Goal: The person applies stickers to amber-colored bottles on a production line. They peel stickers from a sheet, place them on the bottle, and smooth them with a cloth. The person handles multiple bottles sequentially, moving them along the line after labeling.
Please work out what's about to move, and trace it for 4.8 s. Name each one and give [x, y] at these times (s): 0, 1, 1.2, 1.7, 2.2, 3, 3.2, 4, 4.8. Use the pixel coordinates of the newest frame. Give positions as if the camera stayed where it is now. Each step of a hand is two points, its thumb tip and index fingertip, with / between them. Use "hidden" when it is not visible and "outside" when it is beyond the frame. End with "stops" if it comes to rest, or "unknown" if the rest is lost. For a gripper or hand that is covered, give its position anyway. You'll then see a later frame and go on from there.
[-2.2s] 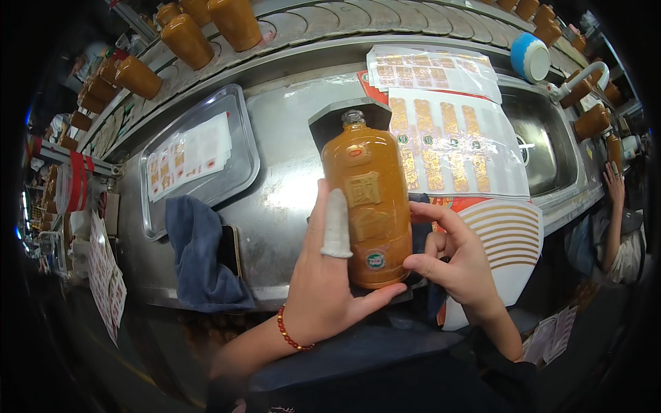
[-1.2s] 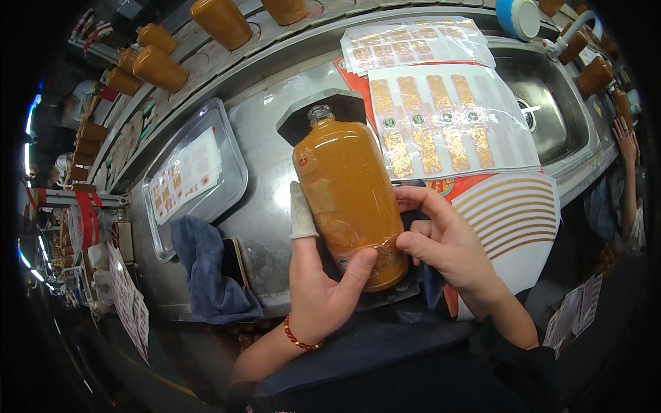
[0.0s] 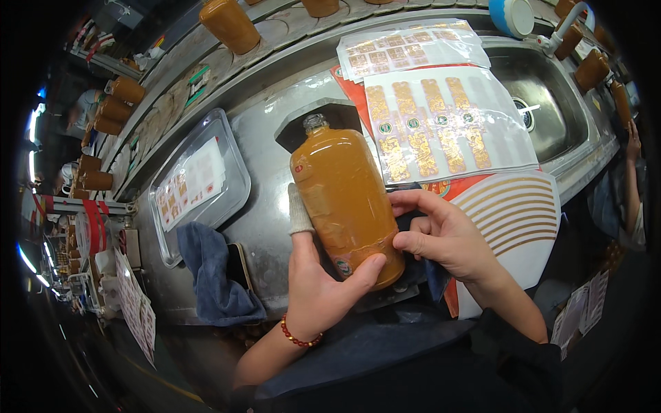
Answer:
dark blue squeegee card: [435, 279] [427, 278] [433, 283] [430, 294] [430, 276] [431, 233] [425, 235] [434, 277] [437, 280]
left hand: [379, 258]/[326, 197] [376, 251]/[323, 195] [375, 257]/[322, 194] [358, 256]/[313, 192] [375, 263]/[304, 194] [363, 257]/[289, 183] [369, 267]/[286, 189] [365, 261]/[289, 195] [375, 259]/[303, 191]
right hand: [392, 238]/[385, 202] [381, 240]/[380, 195] [386, 254]/[383, 198] [386, 267]/[387, 209] [386, 230]/[381, 201] [429, 232]/[418, 208] [424, 240]/[414, 213] [392, 235]/[396, 244] [400, 244]/[406, 239]

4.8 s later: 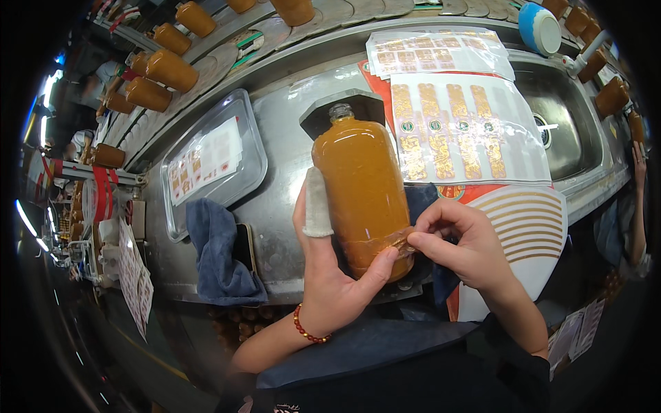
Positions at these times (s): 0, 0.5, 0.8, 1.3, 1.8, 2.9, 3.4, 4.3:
dark blue squeegee card: [443, 281] [438, 275] [438, 275] [437, 273] [437, 279] [434, 223] [431, 215] [465, 178]
gold patterned decal strip: [379, 247] [377, 245] [377, 245] [376, 246] [375, 246] [372, 256] [367, 255] [385, 253]
left hand: [385, 253]/[323, 177] [380, 237]/[321, 169] [381, 241]/[322, 172] [384, 250]/[319, 172] [374, 254]/[316, 181] [388, 288]/[321, 194] [382, 288]/[322, 196] [391, 266]/[336, 187]
right hand: [411, 240]/[418, 237] [403, 231]/[413, 220] [401, 229]/[413, 219] [401, 227]/[413, 217] [398, 243]/[413, 220] [433, 239]/[435, 212] [434, 216]/[435, 199] [465, 186]/[459, 164]

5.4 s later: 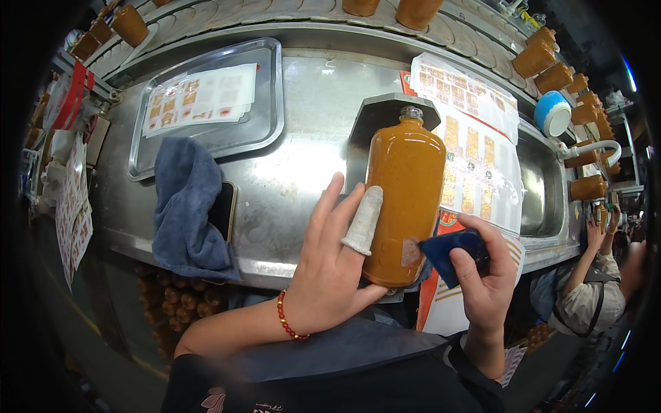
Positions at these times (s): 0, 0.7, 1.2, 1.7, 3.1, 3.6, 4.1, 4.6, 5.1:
dark blue squeegee card: [452, 254] [462, 257] [456, 254] [428, 291] hidden hidden hidden [435, 308] [433, 287]
gold patterned decal strip: [396, 252] [403, 254] [405, 250] [402, 245] [408, 255] [435, 257] [406, 265] [409, 250] [407, 250]
left hand: [388, 278]/[379, 213] [399, 269]/[403, 217] [384, 263]/[379, 198] [403, 259]/[364, 183] [385, 275]/[399, 206] [365, 261]/[365, 201] [380, 270]/[380, 215] [394, 267]/[395, 206] [399, 269]/[389, 189]
right hand: [452, 256]/[459, 219] [465, 252]/[469, 219] [463, 242]/[460, 214] [416, 250]/[427, 221] [395, 262]/[414, 254] [431, 280]/[442, 279] [404, 279]/[410, 268] [433, 260]/[433, 242] [396, 272]/[430, 247]

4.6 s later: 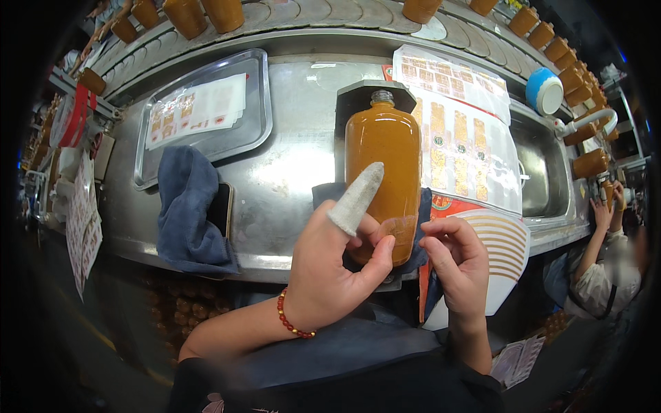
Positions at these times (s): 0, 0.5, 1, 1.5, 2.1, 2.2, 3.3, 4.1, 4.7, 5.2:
dark blue squeegee card: [432, 292] [427, 270] hidden hidden hidden hidden [449, 242] [424, 242] [417, 264] [428, 199]
gold patterned decal strip: [398, 232] [394, 231] [392, 230] [384, 233] [386, 232] [386, 232] [387, 237] [376, 237] [373, 237] [382, 237]
left hand: [383, 250]/[376, 187] [386, 251]/[368, 171] [373, 247]/[359, 169] [341, 243]/[323, 166] [359, 232]/[344, 165] [360, 233]/[344, 165] [358, 230]/[330, 170] [376, 279]/[332, 171] [374, 277]/[331, 172] [385, 272]/[341, 163]
right hand: [425, 242]/[424, 224] [387, 257]/[419, 228] [396, 249]/[407, 240] [409, 240]/[423, 223] [390, 241]/[409, 192] [393, 239]/[410, 192] [451, 203]/[431, 192] [424, 259]/[432, 243] [422, 274]/[426, 261] [427, 212]/[425, 186]

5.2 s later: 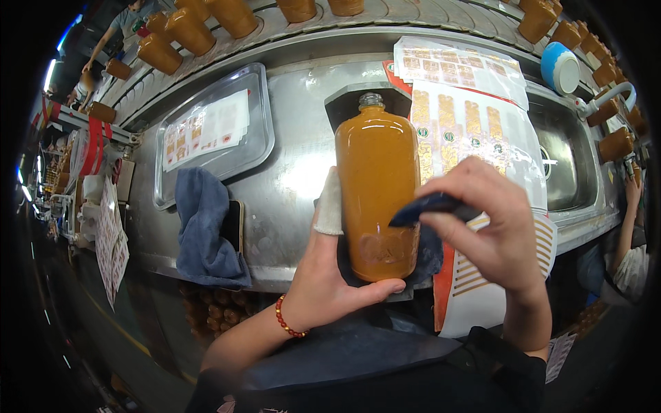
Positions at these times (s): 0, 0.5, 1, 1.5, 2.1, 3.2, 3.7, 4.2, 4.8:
amber ceramic bottle: [378, 190] [381, 189] [384, 190] [389, 190] [395, 180] [381, 191] [382, 189] [380, 191] [376, 189]
dark blue squeegee card: [429, 209] [439, 235] [406, 290] [399, 292] [399, 270] [405, 283] [450, 219] [396, 271] [394, 276]
gold patterned decal strip: [386, 249] [390, 249] [393, 251] [400, 249] [406, 244] [390, 251] [389, 251] [382, 249] [382, 250]
left hand: [393, 283]/[337, 175] [399, 289]/[341, 175] [406, 287]/[344, 170] [410, 275]/[353, 170] [401, 269]/[366, 200] [403, 276]/[343, 170] [394, 290]/[346, 179] [380, 292]/[344, 179] [392, 272]/[339, 162]
right hand: [430, 223]/[424, 195] [446, 261]/[430, 238] [422, 315]/[401, 293] [424, 306]/[391, 291] [419, 302]/[381, 286] [428, 304]/[404, 285] [444, 235]/[439, 209] [420, 297]/[402, 273] [418, 303]/[399, 290]

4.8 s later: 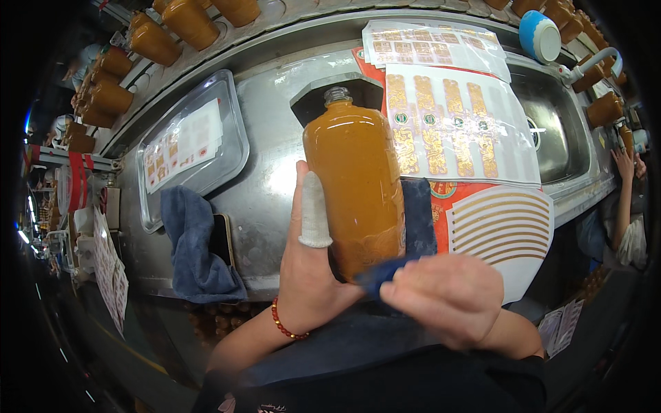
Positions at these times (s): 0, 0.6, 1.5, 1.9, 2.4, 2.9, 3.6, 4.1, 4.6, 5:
dark blue squeegee card: [384, 276] [396, 268] [392, 274] [387, 283] [406, 252] [382, 269] [396, 257] [481, 189] [482, 219] [526, 240]
blue wiping cloth: [197, 248] [197, 248] [197, 248] [197, 248] [197, 248] [197, 248] [197, 248] [197, 248] [189, 242] [344, 177]
left hand: [384, 268]/[311, 165] [382, 276]/[318, 174] [392, 270]/[324, 167] [390, 263]/[333, 172] [396, 257]/[338, 175] [391, 255]/[338, 180] [390, 256]/[351, 187] [341, 277]/[297, 199] [212, 263]/[195, 242] [395, 294]/[390, 277]
right hand: [414, 300]/[390, 291] [413, 291]/[399, 268] [421, 300]/[387, 276] [417, 303]/[384, 284] [420, 289]/[385, 272] [412, 294]/[375, 273] [416, 288]/[378, 263] [466, 199]/[470, 183] [478, 218]/[482, 198] [529, 238]/[532, 219]

